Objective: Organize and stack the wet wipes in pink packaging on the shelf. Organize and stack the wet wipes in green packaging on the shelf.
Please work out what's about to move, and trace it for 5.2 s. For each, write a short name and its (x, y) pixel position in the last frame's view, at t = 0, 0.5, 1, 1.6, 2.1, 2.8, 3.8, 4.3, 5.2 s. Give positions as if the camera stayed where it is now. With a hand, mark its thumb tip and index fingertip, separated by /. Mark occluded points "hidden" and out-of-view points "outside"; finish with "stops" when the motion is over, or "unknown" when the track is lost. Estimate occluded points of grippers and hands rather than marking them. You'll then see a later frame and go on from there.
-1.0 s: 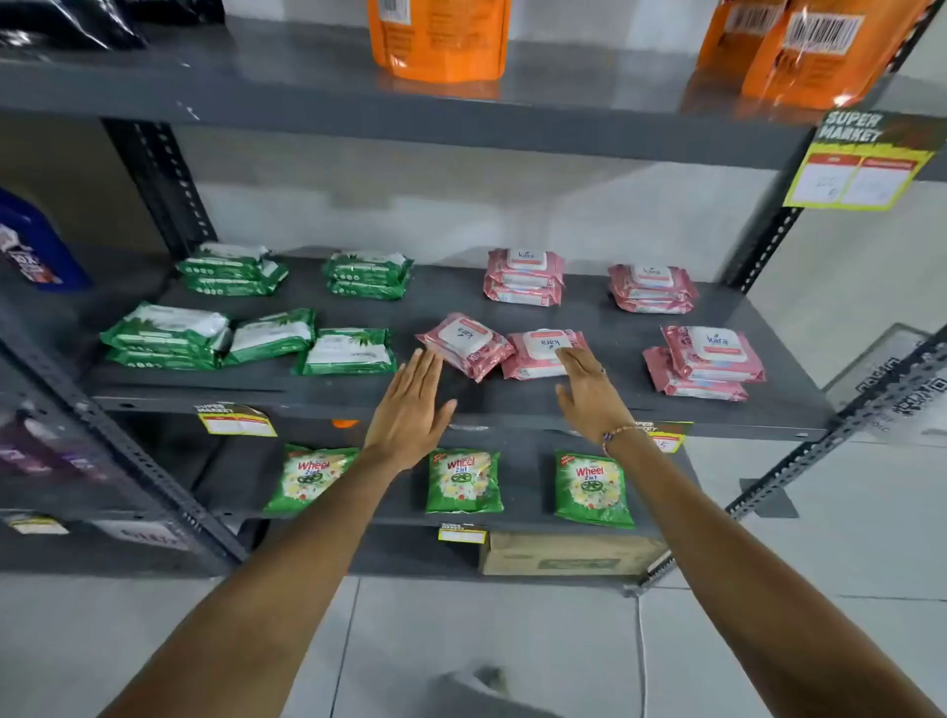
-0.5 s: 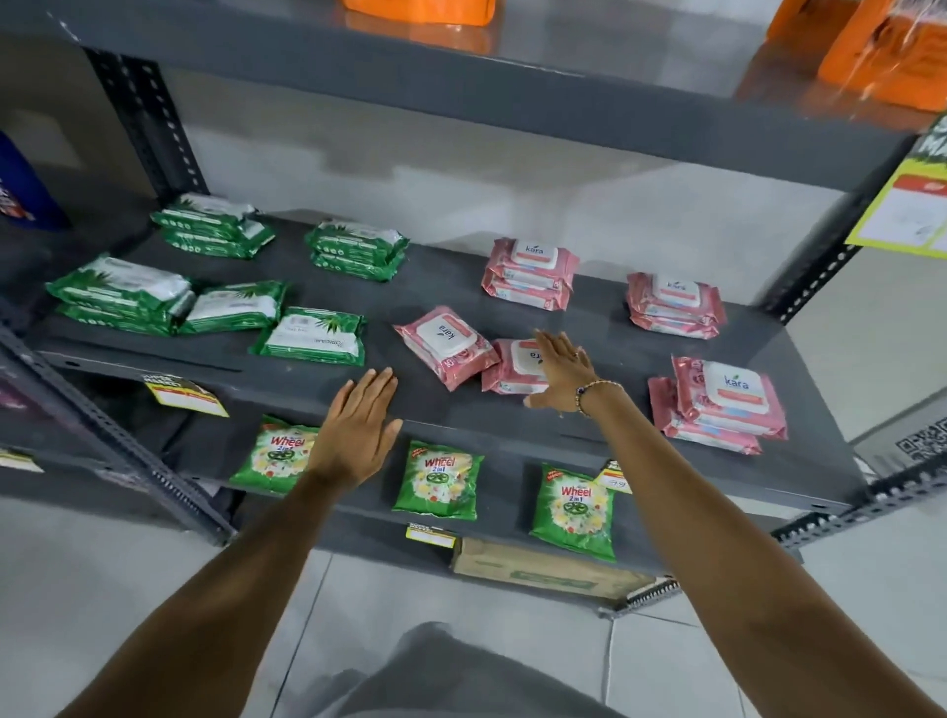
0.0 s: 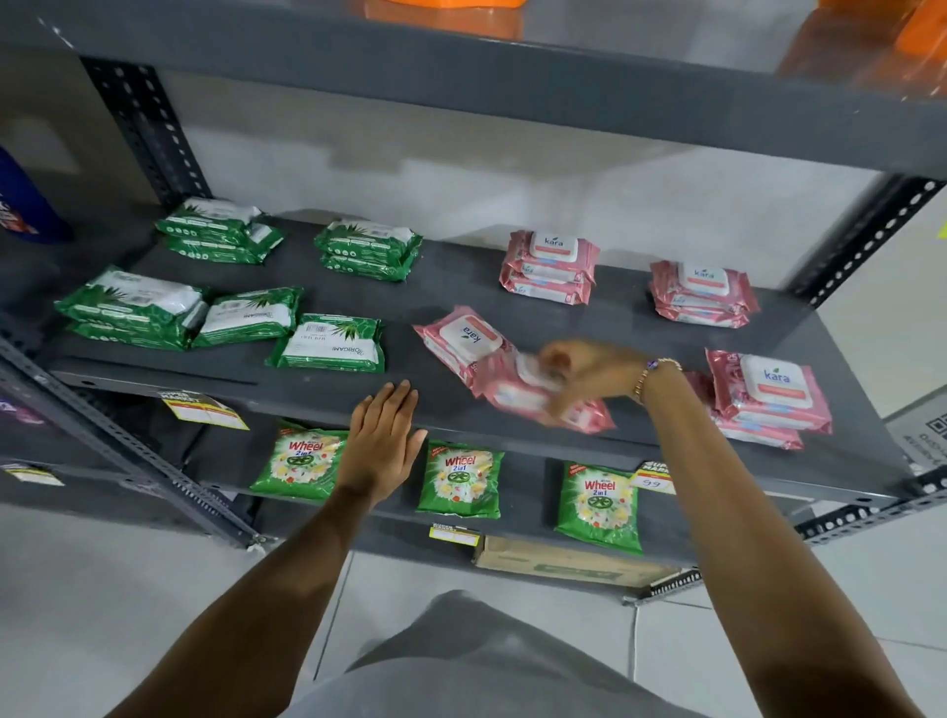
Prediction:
pink wet wipes pack: (542, 394) (458, 358) (464, 354) (514, 383) (516, 385) (542, 391) (534, 389) stops
small stack of pink wet wipes packs: (466, 343) (466, 324) (475, 326) (515, 347) (518, 346) (547, 350) (535, 349) stops
green wet wipes pack: (331, 343) (331, 343) (331, 343) (331, 343) (331, 343) (331, 343) (313, 341) (342, 346) (276, 324)
left hand: (420, 420)/(404, 406) (417, 422)/(407, 398) (463, 389)/(456, 387) (493, 316)/(464, 311) (497, 321)/(493, 356) (531, 324)/(528, 362) (184, 409)/(179, 378) (192, 393)/(196, 372) (199, 374)/(217, 374)
right hand: (544, 419)/(544, 378) (444, 336)/(492, 310) (490, 302)/(489, 324) (533, 336)/(580, 366) (543, 341)/(542, 361) (574, 355)/(578, 374) (307, 334)/(307, 318) (310, 382)/(345, 314) (219, 286)/(253, 263)

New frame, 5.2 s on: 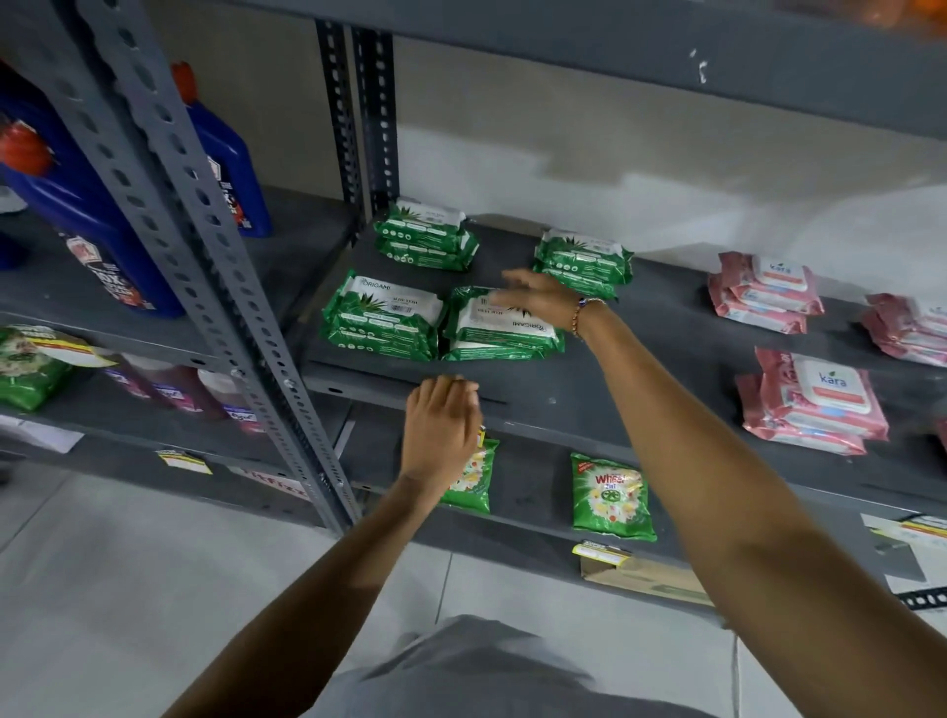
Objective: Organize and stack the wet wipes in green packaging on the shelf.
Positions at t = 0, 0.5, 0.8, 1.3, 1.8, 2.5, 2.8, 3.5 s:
green wet wipes pack: (505, 339) (541, 338) (568, 362) (554, 350) (559, 355) (578, 378) (578, 376) (568, 375)
green wet wipes pack: (500, 318) (533, 323) (567, 342) (550, 336) (553, 335) (583, 352) (583, 350) (574, 347)
left hand: (467, 393)/(469, 391) (517, 320)/(514, 350) (545, 312)/(527, 349) (559, 354)/(530, 381) (538, 336)/(531, 358) (567, 324)/(522, 342) (564, 321)/(521, 339) (549, 324)/(505, 338)
right hand: (490, 303)/(500, 277) (530, 317)/(556, 334) (556, 333)/(572, 371) (569, 310)/(591, 353) (566, 305)/(582, 323) (615, 351)/(622, 371) (617, 341)/(624, 369) (610, 340)/(614, 369)

